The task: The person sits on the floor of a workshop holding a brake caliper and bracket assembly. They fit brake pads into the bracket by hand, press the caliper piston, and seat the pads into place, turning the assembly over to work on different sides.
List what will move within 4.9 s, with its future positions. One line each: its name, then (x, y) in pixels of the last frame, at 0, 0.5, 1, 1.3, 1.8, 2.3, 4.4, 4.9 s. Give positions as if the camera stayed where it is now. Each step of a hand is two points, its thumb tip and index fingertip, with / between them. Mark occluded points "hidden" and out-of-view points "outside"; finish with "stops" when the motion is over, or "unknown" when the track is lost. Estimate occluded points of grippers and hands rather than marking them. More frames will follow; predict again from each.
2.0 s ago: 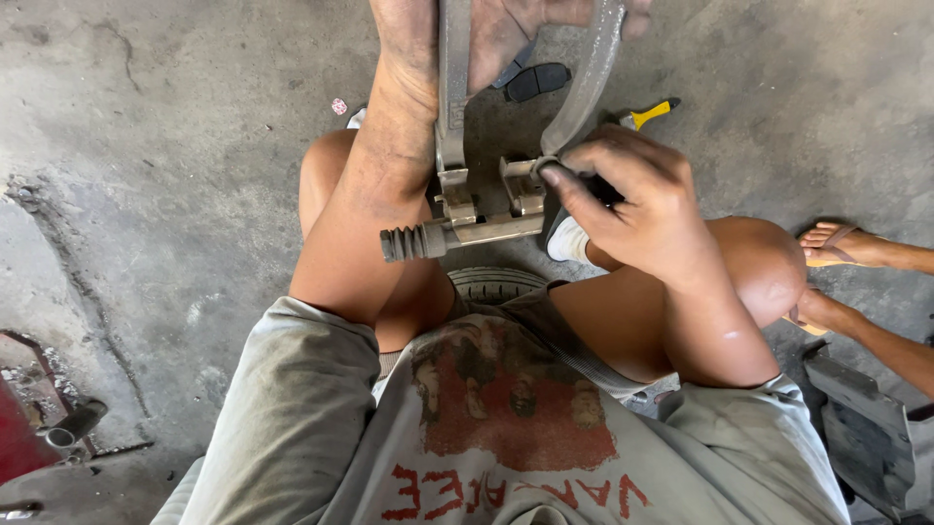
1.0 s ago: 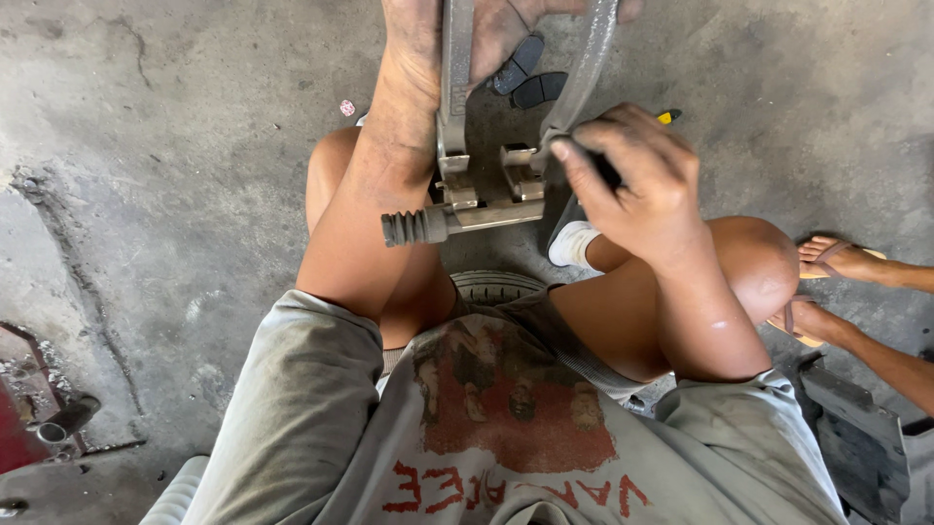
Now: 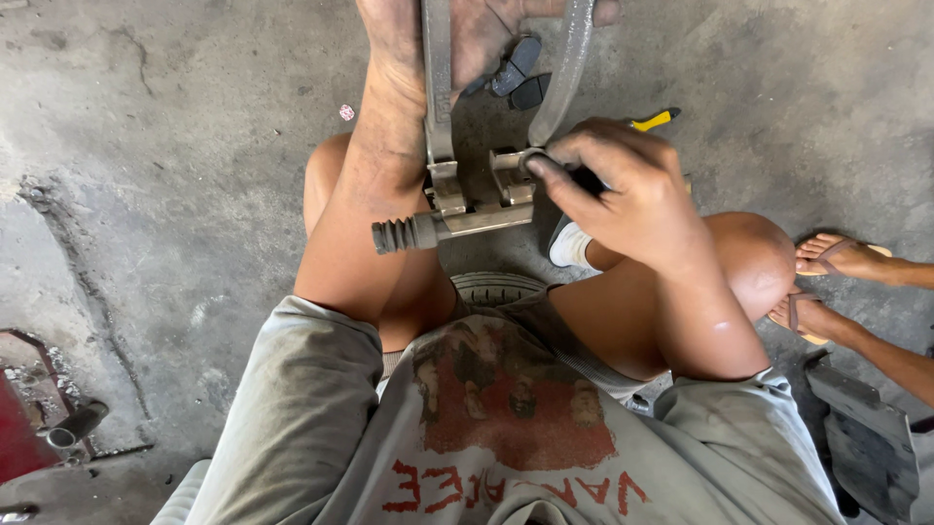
small black sandpaper piece: (572, 172) (563, 175) (567, 169) (564, 168) (582, 166) (582, 166) (542, 169) (531, 175)
left hand: outside outside outside outside outside outside outside (470, 6)/outside
right hand: (540, 166)/(559, 159) (539, 162)/(557, 158) (538, 162)/(556, 152) (539, 159)/(558, 150) (543, 161)/(555, 150) (540, 158)/(557, 148) (558, 186)/(550, 174) (551, 185)/(545, 175)

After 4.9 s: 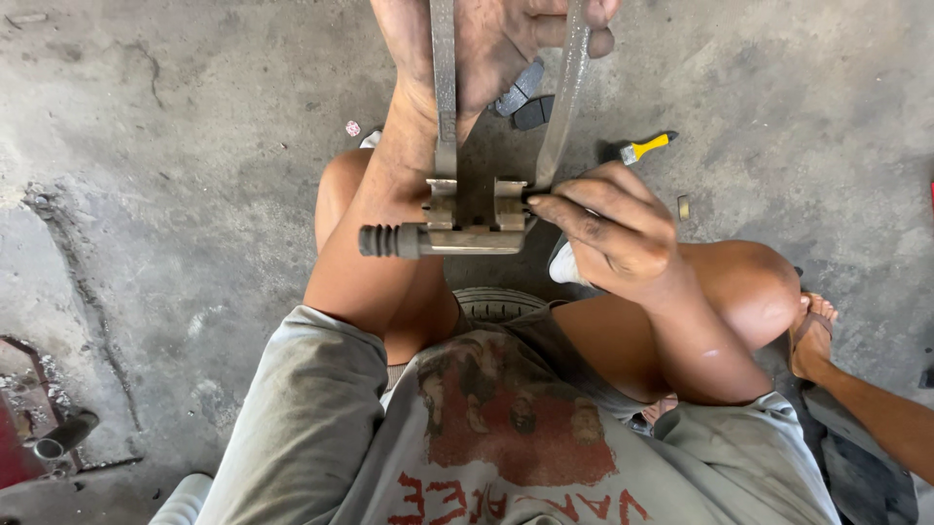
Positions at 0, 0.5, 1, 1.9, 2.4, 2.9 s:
small black sandpaper piece: (537, 195) (542, 199) (530, 204) (539, 208) (577, 194) (554, 199)
left hand: (482, 37)/(577, 6) (464, 93)/(572, 20) (466, 35)/(579, 20) unknown
right hand: (556, 205)/(551, 196) (561, 212)/(540, 204) (545, 215)/(542, 203) (554, 215)/(543, 204) (588, 197)/(597, 181) (562, 208)/(562, 191)

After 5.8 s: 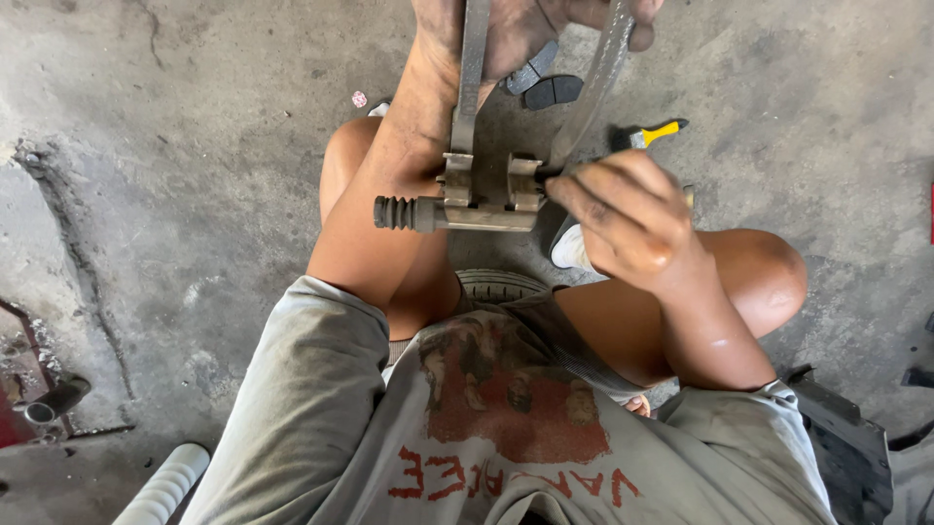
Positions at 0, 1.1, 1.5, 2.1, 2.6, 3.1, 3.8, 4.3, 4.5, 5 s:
grey metal brake caliper bracket: (514, 120) (519, 114) (520, 118) (526, 122) (530, 101) (527, 28) (517, 26) stops
small black sandpaper piece: (549, 181) (558, 182) (561, 199) (563, 187) (571, 201) (555, 166) (547, 179) (552, 173) stops
left hand: outside (488, 13)/outside (488, 20)/(628, 3) outside/(617, 17) outside outside outside outside outside outside
right hand: (564, 202)/(554, 187) (580, 195)/(567, 182) (577, 205)/(568, 191) (590, 203)/(569, 195) (598, 207)/(588, 195) (571, 191)/(565, 173) (558, 197)/(559, 177) (561, 186)/(557, 171) (566, 185)/(553, 168) (557, 184)/(555, 168)

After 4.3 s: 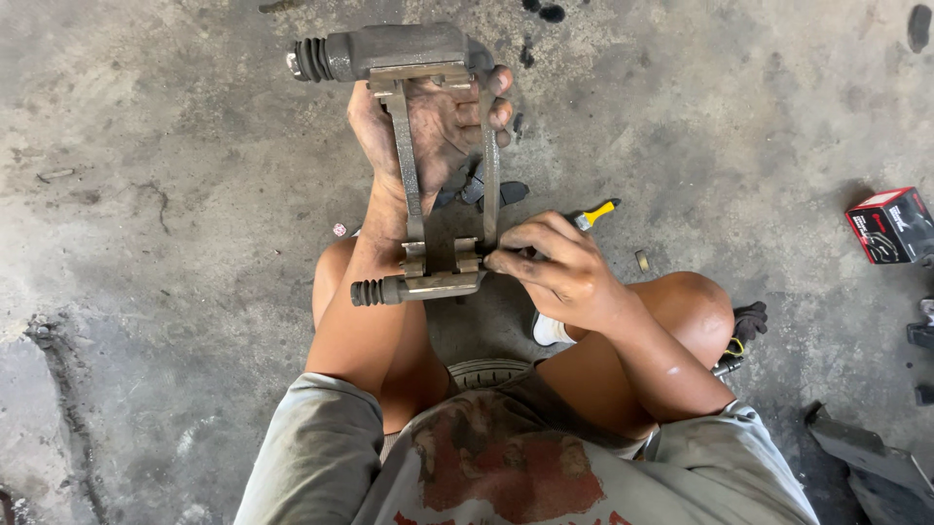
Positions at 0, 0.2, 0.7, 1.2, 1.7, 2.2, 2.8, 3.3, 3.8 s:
left hand: (373, 60)/(480, 69) (372, 61)/(477, 78) (370, 59)/(478, 65) (375, 61)/(481, 70) (370, 64)/(475, 66) (357, 46)/(460, 45) (371, 64)/(469, 60) (359, 54)/(475, 65) (367, 67)/(480, 59)

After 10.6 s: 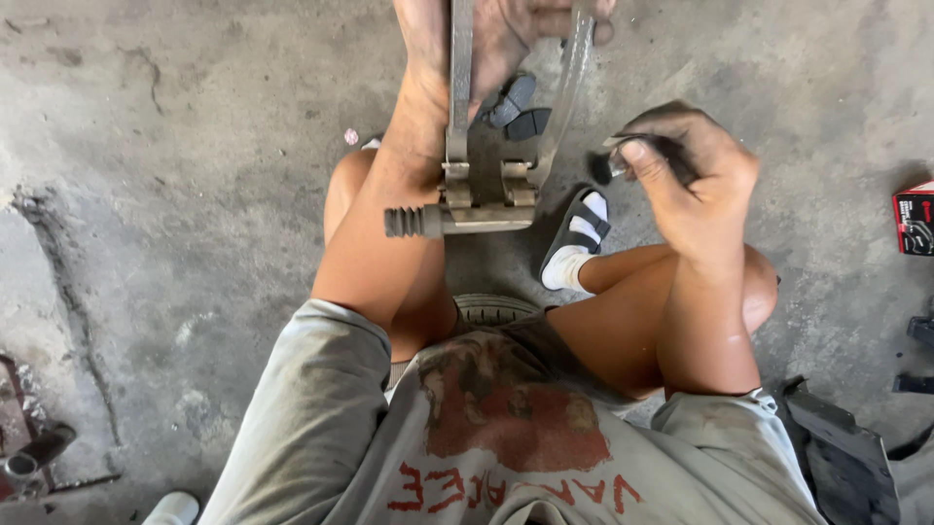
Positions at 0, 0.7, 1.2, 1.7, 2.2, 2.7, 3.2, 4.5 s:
grey metal brake caliper bracket: (504, 120) (558, 133) (543, 142) (545, 132) (550, 139) (555, 154) (560, 156) (561, 148)
small black sandpaper piece: (642, 146) (610, 156) (619, 159) (595, 165) (586, 171) (633, 128) (642, 120) hidden
left hand: outside outside/(638, 34) outside/(621, 50) outside/(616, 47) (594, 2)/(610, 65) (613, 16)/(642, 59) (618, 17)/(646, 67) outside/(634, 56)
right hand: (627, 142)/(634, 133) (617, 172)/(591, 155) (610, 173)/(595, 153) (606, 182)/(574, 157) (602, 197)/(576, 173) (631, 145)/(623, 135) (637, 152)/(621, 126) (623, 139)/(617, 111)

